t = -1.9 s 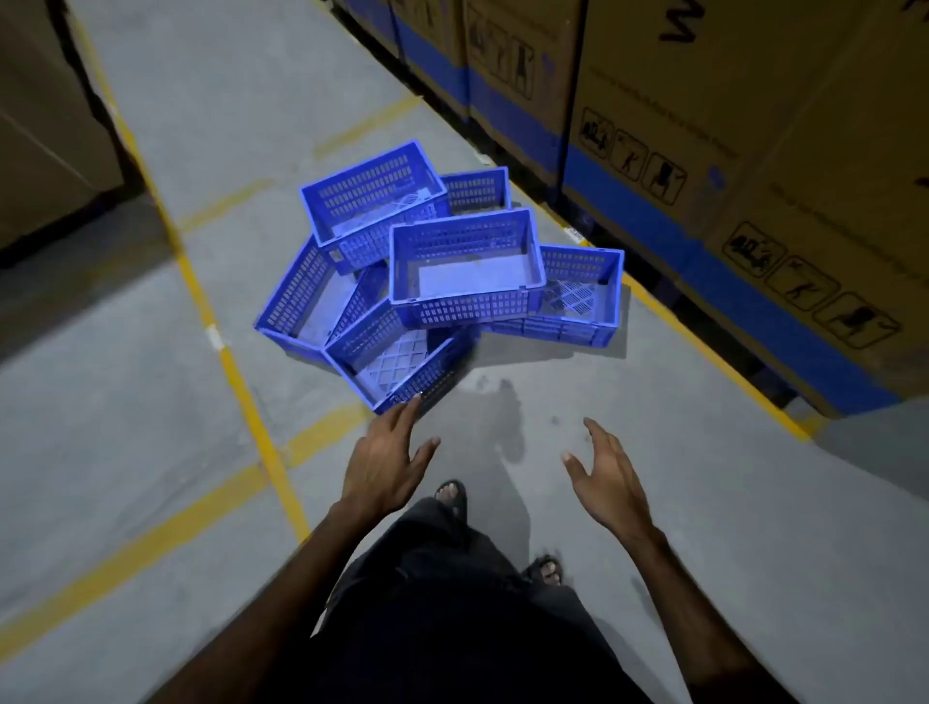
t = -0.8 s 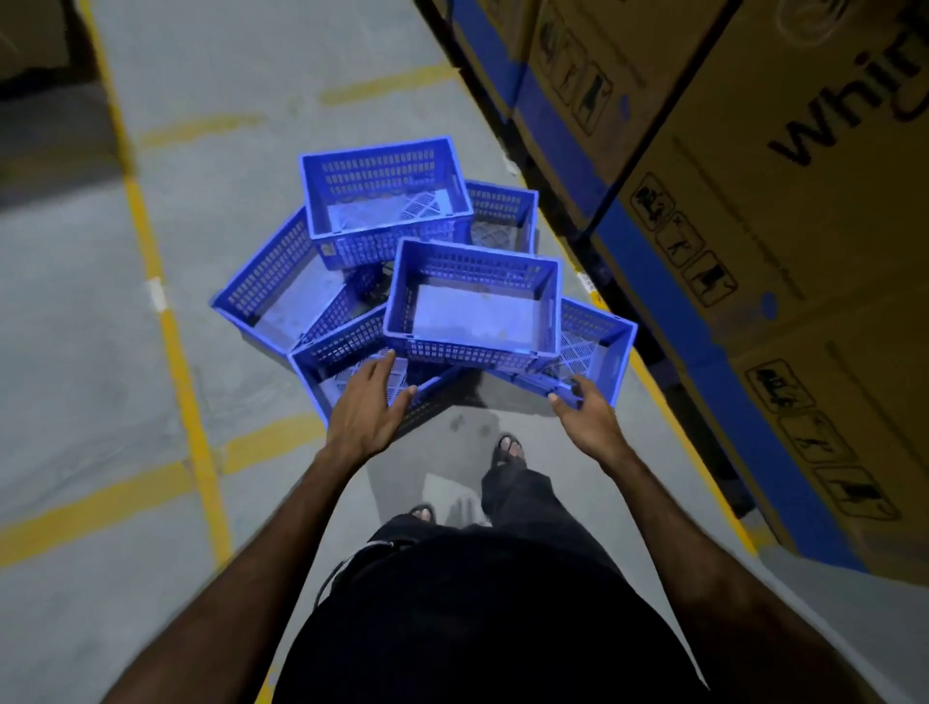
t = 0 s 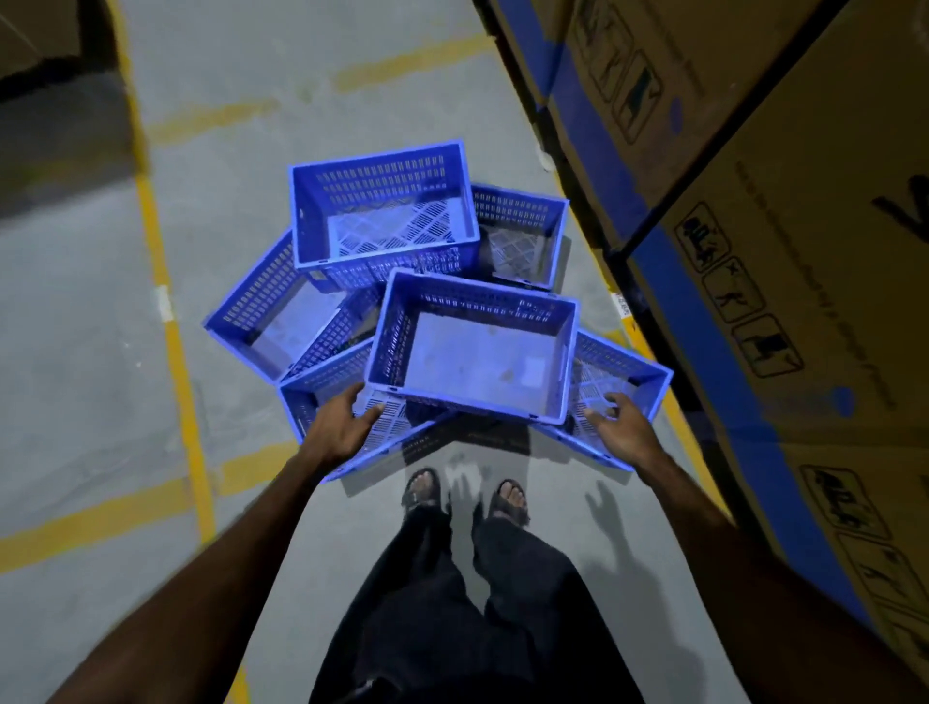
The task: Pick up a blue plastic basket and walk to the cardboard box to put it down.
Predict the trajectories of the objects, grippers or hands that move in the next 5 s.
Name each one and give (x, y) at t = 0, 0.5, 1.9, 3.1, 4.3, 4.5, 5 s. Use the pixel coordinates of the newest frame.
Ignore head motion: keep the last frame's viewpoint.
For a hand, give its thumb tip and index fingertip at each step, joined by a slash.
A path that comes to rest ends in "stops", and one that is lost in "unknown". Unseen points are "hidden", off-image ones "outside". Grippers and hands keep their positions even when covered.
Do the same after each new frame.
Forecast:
blue plastic basket with solid bottom: (473, 348) (478, 348) (404, 379) (323, 535) outside outside outside
left hand: (384, 405)/(362, 383) (406, 349)/(388, 335) (159, 397)/(176, 376) outside outside outside outside
right hand: (582, 409)/(604, 399) (543, 373)/(560, 373) (558, 357)/(562, 340) (383, 418)/(400, 370) outside outside outside

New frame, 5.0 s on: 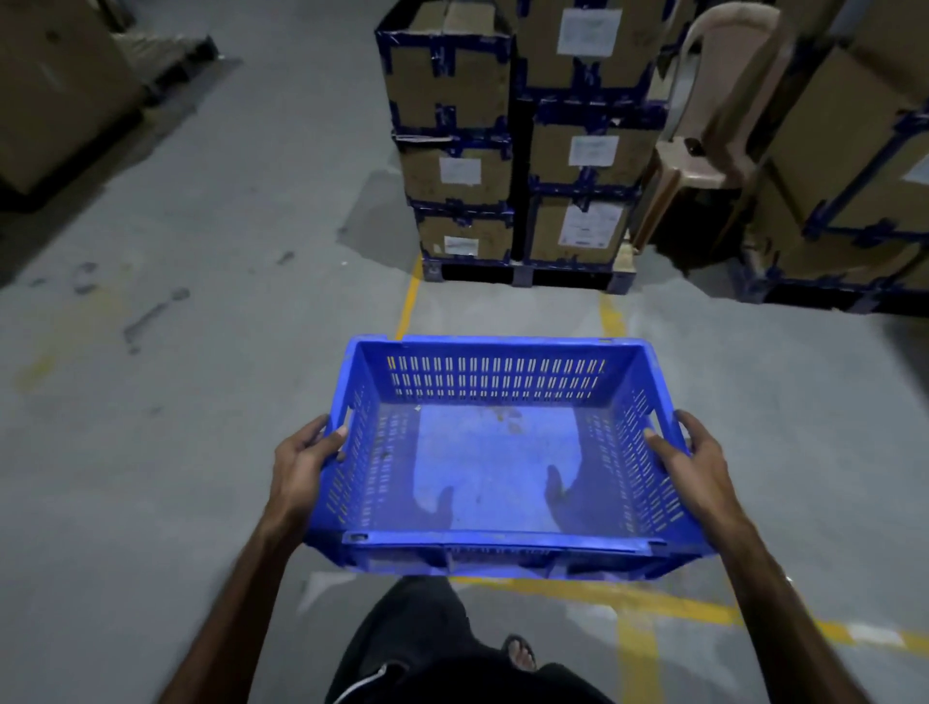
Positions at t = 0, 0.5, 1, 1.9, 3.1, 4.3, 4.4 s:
blue plastic basket with solid bottom: (502, 454) (483, 336) (506, 273) (519, 282) (514, 303) stops
left hand: (348, 428)/(339, 415) (360, 291)/(356, 297) (411, 222)/(400, 233) (457, 263)/(448, 262) (471, 291)/(460, 287) stops
right hand: (645, 430)/(671, 413) (602, 314)/(629, 313) (613, 251)/(641, 264) (579, 265)/(591, 271) (559, 299)/(570, 294) stops

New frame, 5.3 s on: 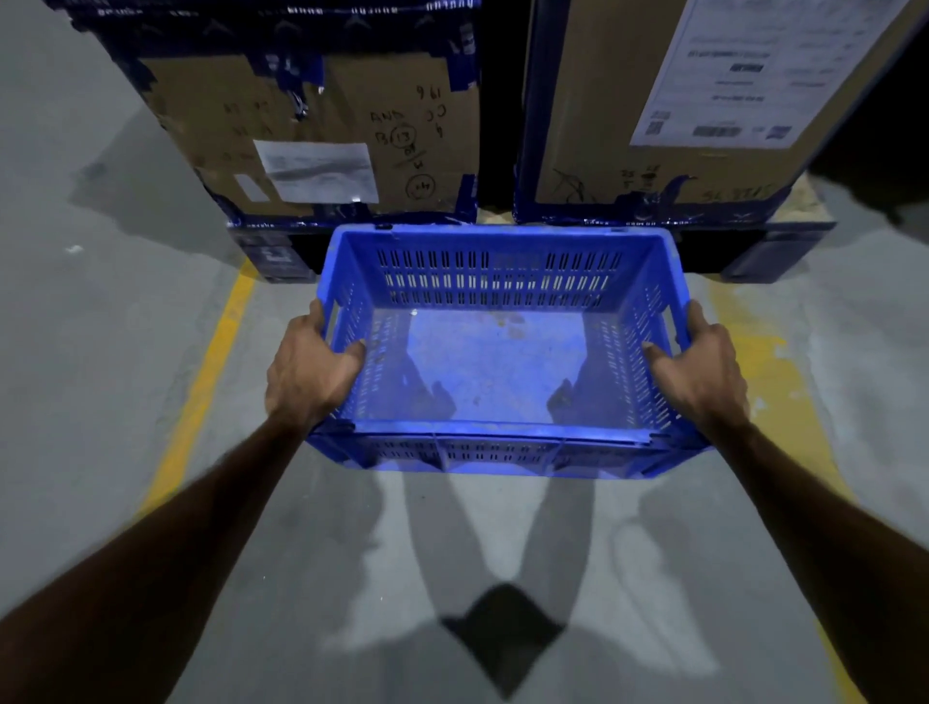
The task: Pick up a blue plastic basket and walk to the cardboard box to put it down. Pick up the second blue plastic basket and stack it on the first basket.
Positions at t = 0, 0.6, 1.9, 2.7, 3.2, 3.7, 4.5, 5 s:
blue plastic basket with solid bottom: (504, 350) (510, 371) stops
left hand: (367, 342)/(333, 320) outside/(221, 540) unknown
right hand: (643, 347)/(679, 315) outside unknown

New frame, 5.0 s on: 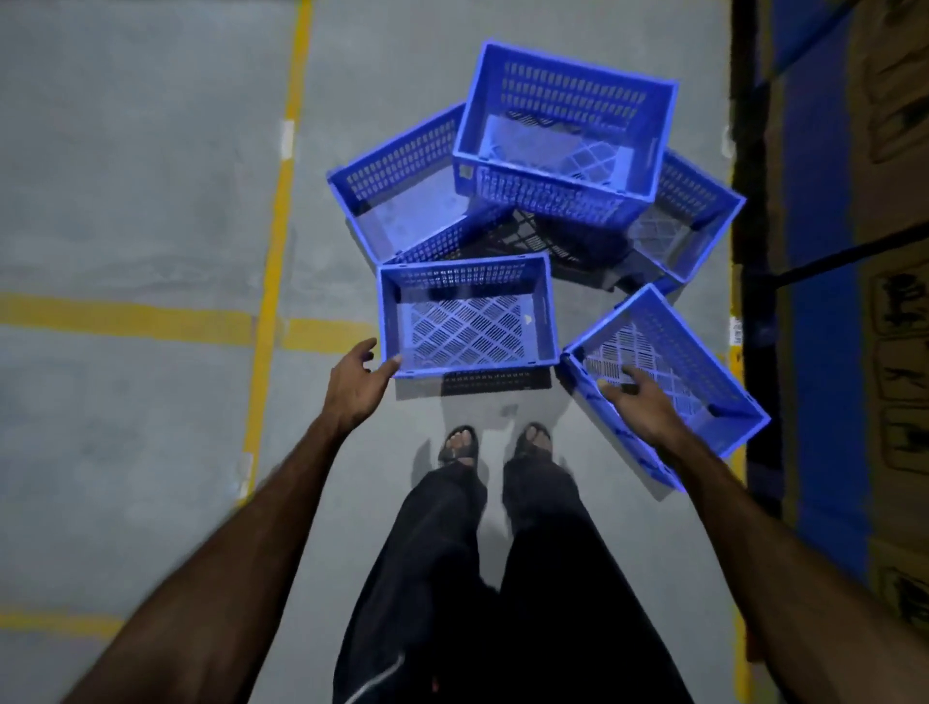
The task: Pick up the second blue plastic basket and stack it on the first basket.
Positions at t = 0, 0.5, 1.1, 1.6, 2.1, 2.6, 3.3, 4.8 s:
blue plastic basket with lattice bottom: (466, 315) (470, 315) (464, 316) (461, 336) (387, 283) (332, 324) (92, 607) outside
left hand: (400, 356)/(375, 342) (417, 329)/(398, 328) (404, 322)/(393, 323) (329, 313)/(325, 317) (83, 404)/(53, 368) outside outside outside
right hand: (597, 380)/(620, 366) (531, 321)/(542, 314) (535, 308)/(543, 305) (556, 267)/(557, 262) (630, 214)/(613, 143) (536, 240)/(548, 142) outside/(19, 388) outside

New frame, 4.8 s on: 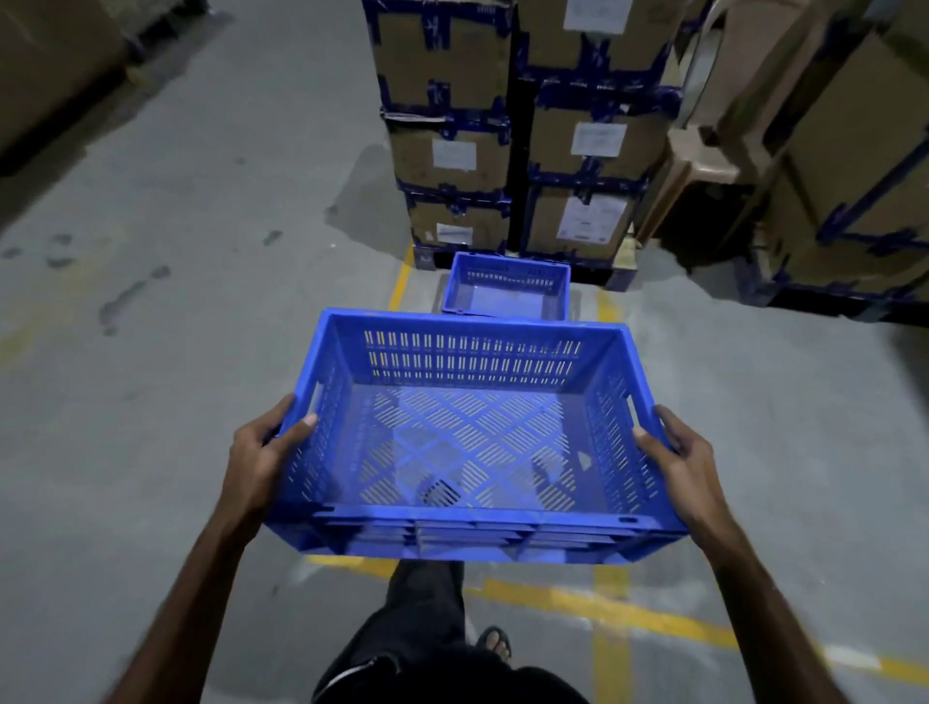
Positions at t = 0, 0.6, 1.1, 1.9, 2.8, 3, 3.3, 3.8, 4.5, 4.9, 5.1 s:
blue plastic basket with lattice bottom: (473, 434) (493, 274) (495, 254) (504, 270) stops
left hand: (320, 421)/(312, 396) (386, 225)/(376, 230) (426, 224)/(427, 218) (452, 245)/(445, 242) (448, 252)/(440, 246) (442, 268)/(433, 264) (452, 289)/(436, 281) (449, 294)/(435, 286) (458, 305)/(443, 295) stops
right hand: (642, 425)/(653, 400) (613, 282)/(613, 269) (579, 253)/(583, 251) (561, 263)/(562, 263) (561, 275)/(568, 273) (558, 291)/(564, 288) (541, 315)/(557, 307) (541, 315)/(558, 310) (550, 315)/(569, 311) (551, 316)/(565, 316) (551, 317)/(565, 319)

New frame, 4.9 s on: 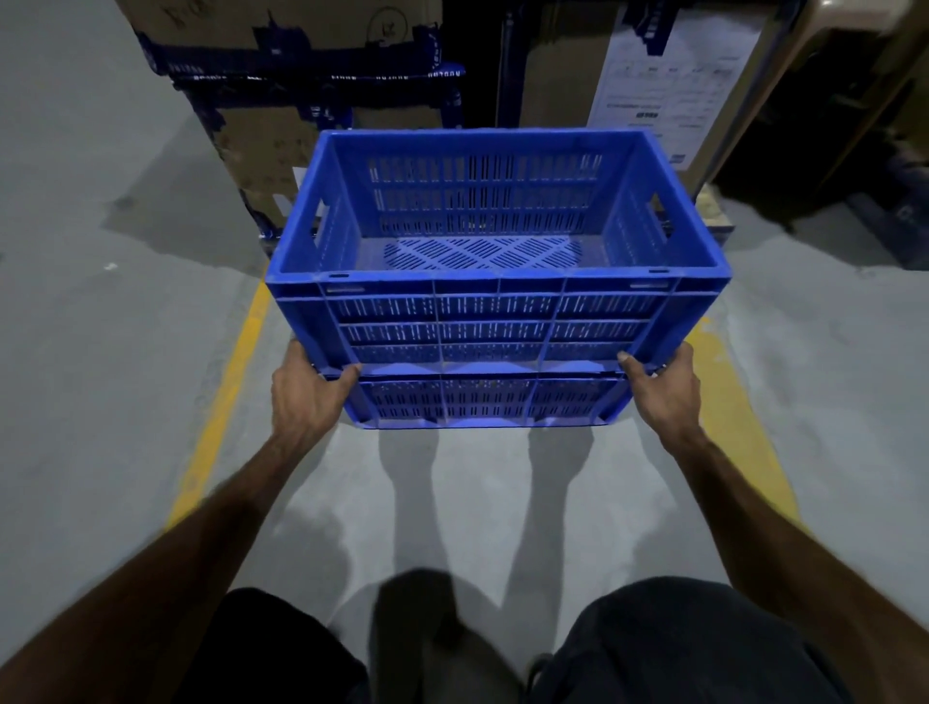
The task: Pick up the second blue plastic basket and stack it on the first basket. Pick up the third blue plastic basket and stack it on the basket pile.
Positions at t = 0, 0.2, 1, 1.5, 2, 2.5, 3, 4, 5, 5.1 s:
left hand: (362, 359)/(320, 336) (361, 362)/(328, 346) (271, 341)/(282, 299) (365, 228)/(319, 180) (357, 241)/(310, 169) (356, 236)/(314, 168) (357, 232)/(319, 179) unknown
right hand: (624, 351)/(657, 344) (623, 354)/(657, 351) (717, 283)/(731, 271) (613, 216)/(643, 189) (611, 222)/(650, 174) stops

